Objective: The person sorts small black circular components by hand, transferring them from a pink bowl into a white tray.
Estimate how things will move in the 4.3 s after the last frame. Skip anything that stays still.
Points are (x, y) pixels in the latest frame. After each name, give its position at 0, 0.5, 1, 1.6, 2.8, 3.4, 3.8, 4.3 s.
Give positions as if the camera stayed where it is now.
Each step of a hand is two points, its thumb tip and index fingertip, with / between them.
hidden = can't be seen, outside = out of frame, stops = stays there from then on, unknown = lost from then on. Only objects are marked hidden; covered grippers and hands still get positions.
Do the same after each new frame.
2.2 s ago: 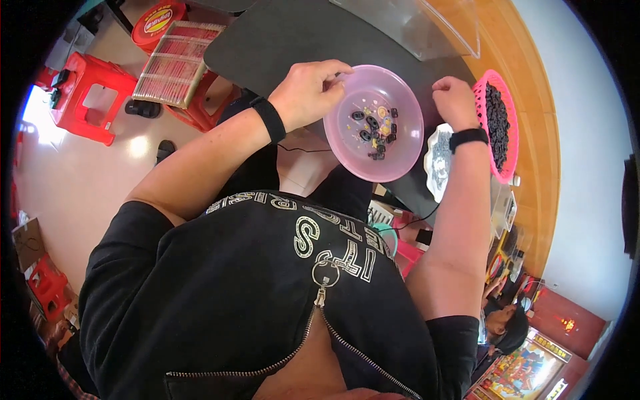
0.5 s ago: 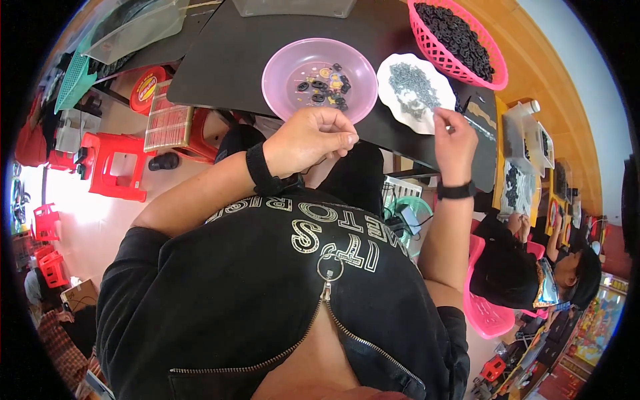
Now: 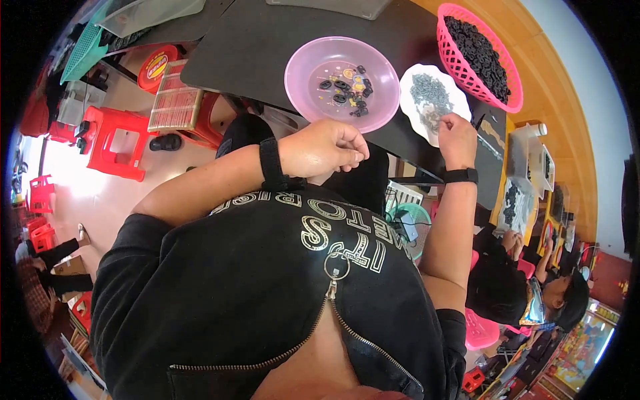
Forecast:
black oval plastic shell: hidden hidden hidden hidden (373, 141) (373, 143) (368, 153) (374, 139)
left hand: (361, 157)/(364, 159) (355, 143)/(362, 141) (364, 131)/(365, 132) (364, 141)/(363, 142) (367, 141)/(369, 141) (369, 149)/(370, 147) (365, 160)/(362, 157) (367, 134)/(370, 137)
right hand: (445, 122)/(444, 122) (457, 125)/(456, 116) (458, 125)/(457, 123) (445, 118)/(445, 118) (387, 142)/(384, 138) (383, 143)/(380, 145) (374, 150)/(375, 158) (384, 147)/(380, 139)

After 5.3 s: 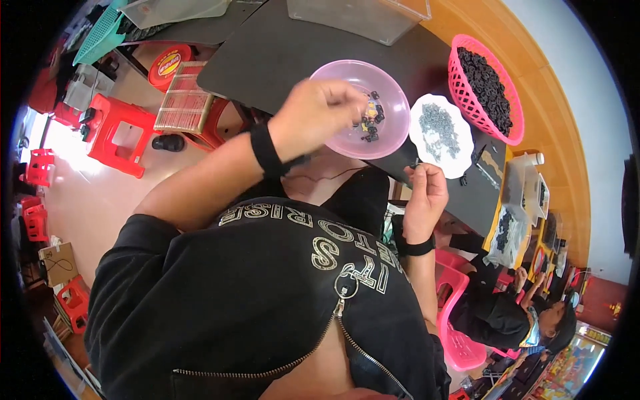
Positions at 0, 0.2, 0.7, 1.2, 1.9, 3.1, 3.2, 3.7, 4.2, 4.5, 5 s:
black oval plastic shell: (413, 166) (415, 166) (416, 164) (417, 165) (393, 167) (380, 171) (381, 169) (383, 172) (376, 174) (369, 183) (374, 190)
small black ring insert: hidden hidden hidden (380, 129) (382, 156) (384, 163) (384, 163) (385, 168) (376, 174) (371, 182) (374, 190)
left hand: (365, 123)/(368, 124) (359, 112)/(361, 106) (352, 125)/(358, 117) (378, 133)/(382, 129) (378, 149)/(382, 147) (378, 158)/(384, 156) (379, 157)/(385, 155) (381, 162)/(385, 162) (373, 168)/(370, 176) (370, 176)/(361, 183) (370, 182)/(360, 187)
right hand: (419, 167)/(416, 167) (423, 165)/(419, 165) (420, 167)/(417, 168) (424, 165)/(420, 166) (404, 170)/(401, 170) (389, 173)/(386, 172) (387, 174)/(386, 172) (379, 180)/(390, 160) (369, 184)/(381, 161) (361, 190)/(371, 170) (365, 191)/(369, 181)

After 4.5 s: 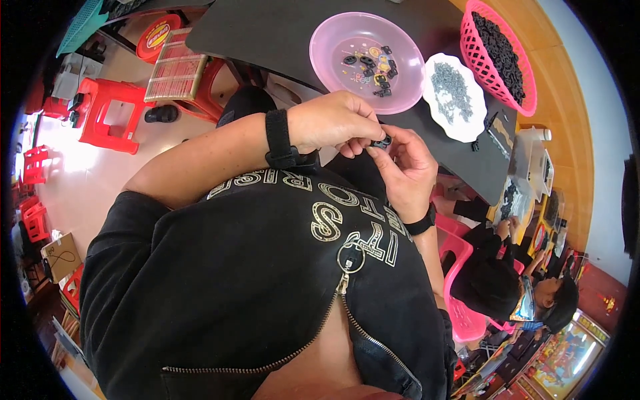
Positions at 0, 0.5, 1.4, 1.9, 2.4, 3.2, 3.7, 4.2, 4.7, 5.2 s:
left hand: (383, 133)/(373, 141) (383, 140)/(372, 146) (375, 110)/(381, 116) (368, 112)/(376, 119) (374, 123)/(379, 129) (345, 59)/(349, 51) (346, 59)/(350, 54) (362, 64)/(369, 62) (363, 73)/(372, 68) (360, 73)/(366, 71)
right hand: (372, 150)/(383, 127) (376, 150)/(381, 139) (409, 136)/(412, 124) (460, 126)/(462, 120) (462, 110)/(460, 109) (459, 117)/(462, 116) (465, 122)/(467, 124) (466, 130)/(465, 132) (472, 140)/(470, 142) (468, 140)/(467, 140)

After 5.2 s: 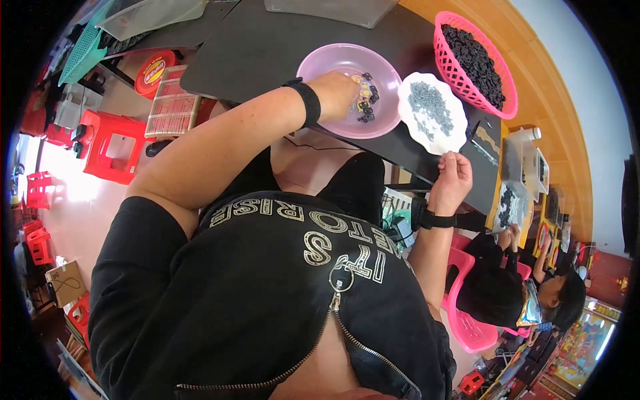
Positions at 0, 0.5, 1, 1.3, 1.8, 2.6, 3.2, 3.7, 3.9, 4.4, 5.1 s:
black oval plastic shell: hidden hidden hidden hidden hidden hidden (371, 160) (396, 143) (401, 139) (393, 145) (384, 147)
small black ring insert: hidden hidden (369, 164) (368, 170) (366, 174) (372, 128) (380, 124) (377, 130) (381, 138) (381, 156) (380, 153)
left hand: (340, 103)/(347, 100) (349, 104)/(354, 105) (364, 165)/(378, 148) (362, 171)/(376, 155) (362, 173)/(376, 156) (367, 130)/(377, 118) (376, 124)/(387, 114) (372, 129)/(382, 119) (374, 139)/(383, 133) (374, 153)/(382, 151) (373, 153)/(378, 145)
right hand: (452, 153)/(451, 154) (448, 159)/(446, 157) (383, 162)/(382, 162) (377, 166)/(376, 168) (373, 168)/(374, 173) (391, 153)/(385, 153) (354, 145)/(363, 137) (402, 144)/(398, 137) (405, 145)/(407, 134) (401, 149)/(401, 138) (392, 149)/(393, 141)

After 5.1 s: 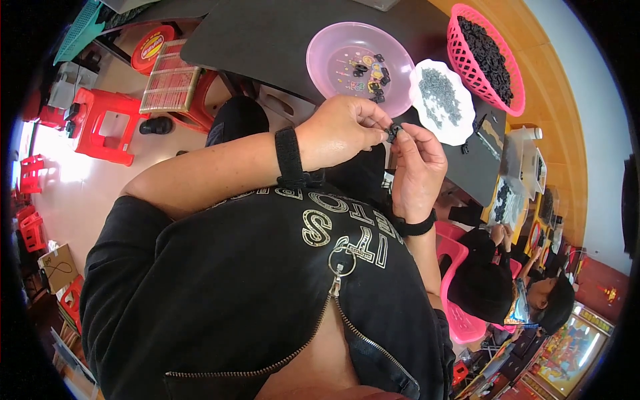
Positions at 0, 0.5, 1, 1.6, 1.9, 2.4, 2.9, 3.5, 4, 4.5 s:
translucent pink bowl: (360, 70) (360, 70) (360, 70) (360, 70) (360, 70) (360, 70) (360, 70) (360, 70) (356, 77) (358, 87)
black oval plastic shell: (394, 130) (391, 128) (393, 132) (391, 139) (389, 146) (390, 139) hidden hidden hidden hidden
left hand: (384, 135)/(388, 128) (383, 132)/(389, 124) (387, 126)/(390, 124) (390, 133)/(385, 138) (386, 137)/(382, 142) (382, 119)/(384, 119) (399, 137)/(400, 138) (391, 323)/(397, 320) (366, 80)/(374, 69) (348, 90)/(360, 83)
right hand: (402, 133)/(404, 125) (393, 136)/(397, 123) (382, 142)/(396, 120) (379, 144)/(391, 128) (377, 146)/(388, 135) (379, 145)/(391, 131) (455, 109)/(462, 97) (396, 108)/(399, 93) (364, 132)/(364, 122) (456, 116)/(454, 114)

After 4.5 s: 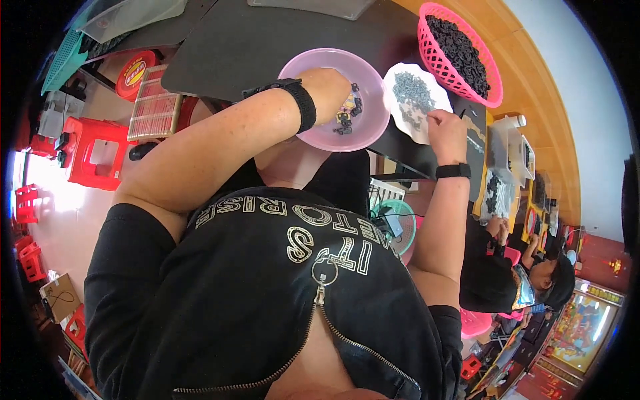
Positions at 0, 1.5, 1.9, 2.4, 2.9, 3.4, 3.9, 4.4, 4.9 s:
small black ring insert: hidden hidden (344, 116) (345, 110) (342, 117) (348, 121) (343, 124) (343, 129) (347, 129)
left hand: (324, 103)/(335, 95) (321, 110)/(331, 106) (314, 110)/(327, 106) (328, 113)/(336, 106) (340, 106)/(342, 114) (343, 109)/(342, 119) (342, 112)/(341, 122) (342, 116)/(340, 126) (343, 115)/(345, 125)
right hand: (433, 116)/(431, 113) (362, 115)/(362, 113) (354, 116)/(351, 113) (352, 116)/(353, 112) (349, 119)/(349, 117) (358, 119)/(355, 112) (355, 123)/(351, 119) (353, 125)/(349, 125) (352, 125)/(350, 132)

